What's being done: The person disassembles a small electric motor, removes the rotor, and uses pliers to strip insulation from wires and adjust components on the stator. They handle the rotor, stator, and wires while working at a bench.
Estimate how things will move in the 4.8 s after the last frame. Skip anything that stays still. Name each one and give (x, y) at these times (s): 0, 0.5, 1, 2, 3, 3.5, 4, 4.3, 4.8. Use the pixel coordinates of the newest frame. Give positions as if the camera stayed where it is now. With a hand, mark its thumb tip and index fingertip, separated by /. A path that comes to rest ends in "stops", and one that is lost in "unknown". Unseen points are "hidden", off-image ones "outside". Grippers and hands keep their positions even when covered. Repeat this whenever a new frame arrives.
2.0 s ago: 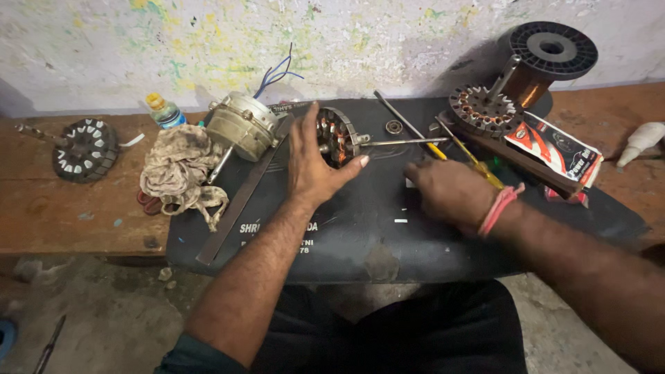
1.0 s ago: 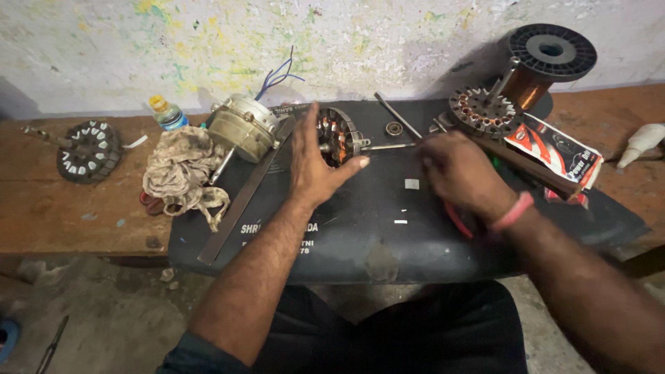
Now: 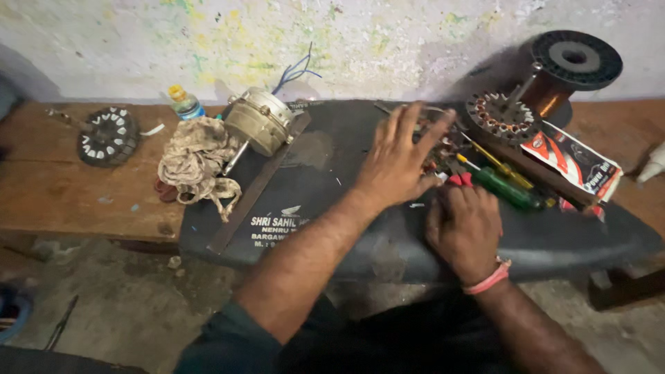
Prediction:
cream metal motor with blue wires: (260, 122) (273, 125) (308, 145) (317, 156) (322, 157) stops
red-handled cutting pliers: (463, 185) (463, 185) (480, 192) (482, 207) (385, 164) (380, 164) (382, 164) (385, 160) (396, 162)
left hand: (439, 177)/(447, 112) (252, 154)/(289, 87) (301, 142)/(327, 129) (354, 127)/(356, 120) (358, 116)/(358, 116) (357, 120)/(355, 121) (352, 123)/(354, 123) (357, 122)/(356, 122) (356, 114)/(355, 114)
right hand: (435, 205)/(442, 194) (430, 206)/(445, 201) (438, 200)/(452, 192) (491, 214)/(483, 220) (377, 192)/(366, 178) (378, 196)/(365, 177) (361, 187)/(367, 176) (365, 178)/(374, 167) (381, 179)/(388, 179)

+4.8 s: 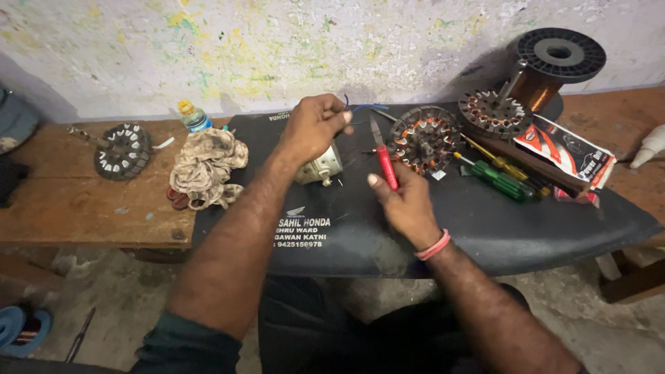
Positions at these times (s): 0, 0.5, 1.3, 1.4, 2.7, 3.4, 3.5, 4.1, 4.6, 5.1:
red-handled cutting pliers: (384, 160) (378, 158) (379, 159) (379, 159) (370, 160) (371, 159) (371, 159) (375, 158) (380, 159) (373, 162)
right hand: (373, 178)/(380, 178) (375, 193)/(367, 177) (356, 182)/(375, 179) (357, 183)/(375, 180) (350, 181)/(370, 173) (360, 173)/(375, 179) (361, 174)/(374, 180) (361, 173)/(376, 181) (370, 173)/(385, 168) (363, 181)/(375, 184)

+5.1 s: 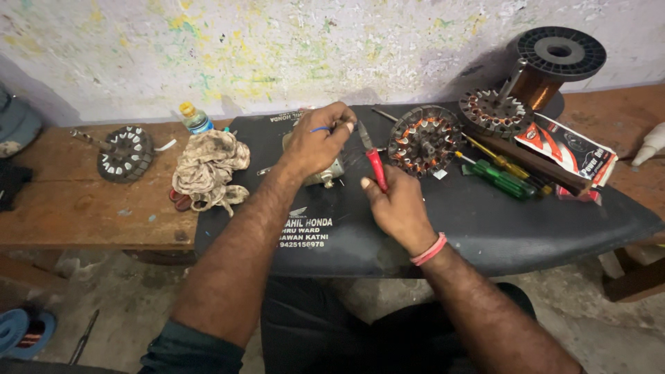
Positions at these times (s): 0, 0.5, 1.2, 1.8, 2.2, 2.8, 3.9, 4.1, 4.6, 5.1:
red-handled cutting pliers: (375, 163) (392, 172) (401, 179) (385, 166) (384, 166) (383, 162) (379, 167) (381, 165) stops
left hand: (350, 126)/(351, 122) (347, 130)/(353, 120) (362, 123)/(361, 121) (356, 122)/(355, 121) stops
right hand: (365, 181)/(377, 185) (385, 188)/(408, 169) (395, 188)/(391, 198) (383, 200)/(377, 186) (382, 198)/(374, 183) (374, 185)/(372, 180) (370, 180)/(366, 180) (369, 178)/(367, 183) (365, 178)/(382, 182) (371, 180)/(385, 187)

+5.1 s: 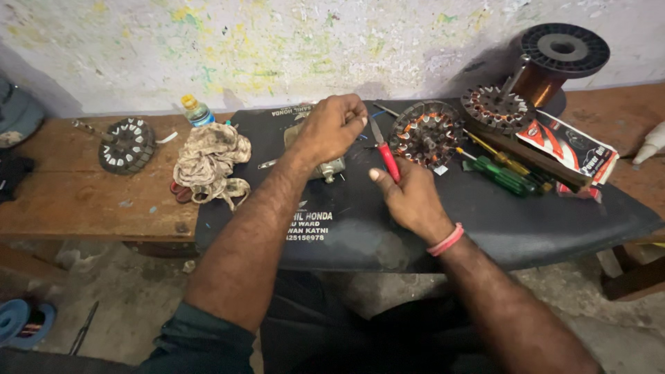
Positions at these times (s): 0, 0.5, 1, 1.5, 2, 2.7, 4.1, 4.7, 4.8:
red-handled cutting pliers: (388, 158) (411, 156) (409, 160) (409, 159) (408, 161) (407, 161) (382, 154) stops
left hand: (361, 121)/(360, 122) (297, 78)/(295, 59) (274, 174)/(276, 168) (270, 172)/(274, 163) (282, 171)/(277, 158) (320, 135)/(312, 110) (352, 122)/(349, 120) stops
right hand: (375, 175)/(389, 182) (398, 186)/(391, 173) (397, 188)/(390, 178) (396, 187)/(389, 178) (396, 187)/(390, 179) (394, 190)/(390, 182) (390, 185)/(383, 176) (374, 180)/(376, 178) (367, 175)/(378, 177)

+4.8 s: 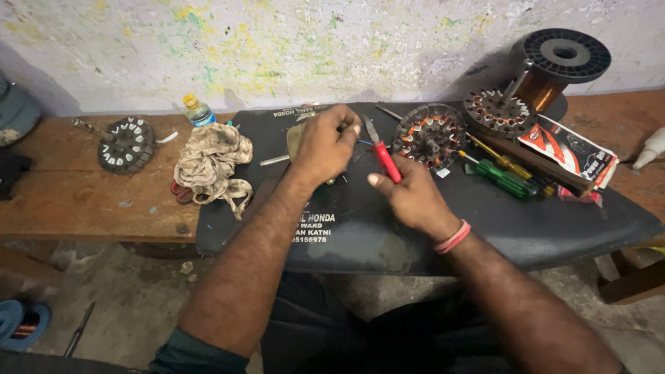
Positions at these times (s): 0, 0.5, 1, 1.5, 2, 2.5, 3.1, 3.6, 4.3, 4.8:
red-handled cutting pliers: (384, 158) (384, 155) (393, 144) (398, 137) (397, 143) (387, 162) (392, 169) (383, 164) (389, 172) (385, 162)
left hand: (356, 127)/(355, 123) (355, 126)/(355, 121) (355, 132)/(356, 129) (356, 140)/(357, 135) (357, 135)/(357, 131) (359, 133)/(357, 131) (362, 141)/(356, 139) (355, 132)/(355, 126) (358, 131)/(356, 132) (356, 129)/(353, 128)
right hand: (371, 178)/(381, 180) (377, 179)/(389, 168) (400, 169)/(402, 147) (412, 153)/(408, 133) (399, 165)/(408, 147) (390, 191)/(391, 187) (395, 198)/(386, 191) (375, 188)/(382, 178) (396, 177)/(378, 178) (385, 194)/(382, 180)

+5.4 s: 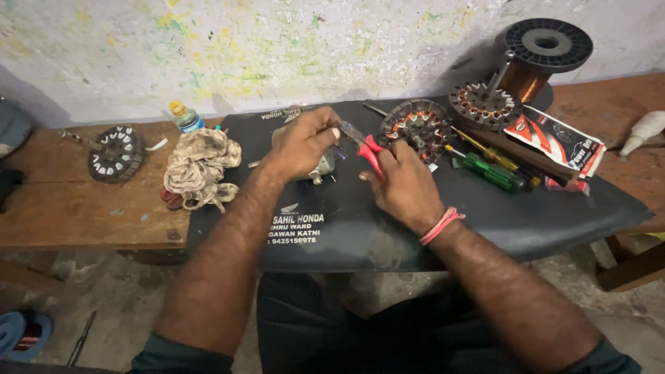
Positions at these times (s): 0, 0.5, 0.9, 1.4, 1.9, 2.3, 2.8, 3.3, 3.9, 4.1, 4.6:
red-handled cutting pliers: (370, 153) (370, 165) (368, 166) (365, 165) (367, 167) (368, 170) (378, 168) (374, 170) (366, 171) (361, 178) (363, 179)
dirty beige rag: (201, 167) (201, 167) (201, 167) (201, 167) (201, 167) (201, 167) (201, 167) (192, 121) (268, 142) stops
scissors with reddish-brown handles: (173, 197) (173, 197) (173, 197) (173, 197) (173, 197) (173, 197) (173, 197) (185, 182) (199, 164) (157, 128) (482, 310)
left hand: (337, 133)/(337, 133) (341, 139)/(335, 134) (341, 140)/(336, 138) (340, 133)/(337, 134) (339, 131)/(335, 133) (339, 133)/(336, 135) (266, 91)/(250, 66) (161, 108)/(154, 106) (202, 179)/(192, 164) (185, 149)/(175, 149) (290, 236)/(292, 212)
right hand: (364, 178)/(377, 159) (369, 192)/(366, 190) (357, 187)/(373, 191) (358, 186)/(368, 183) (369, 175)/(357, 178) (380, 169)/(366, 186) (373, 188)/(361, 183) (370, 187)/(361, 185) (365, 191)/(359, 180) (351, 189)/(364, 166) (466, 330)/(472, 307)

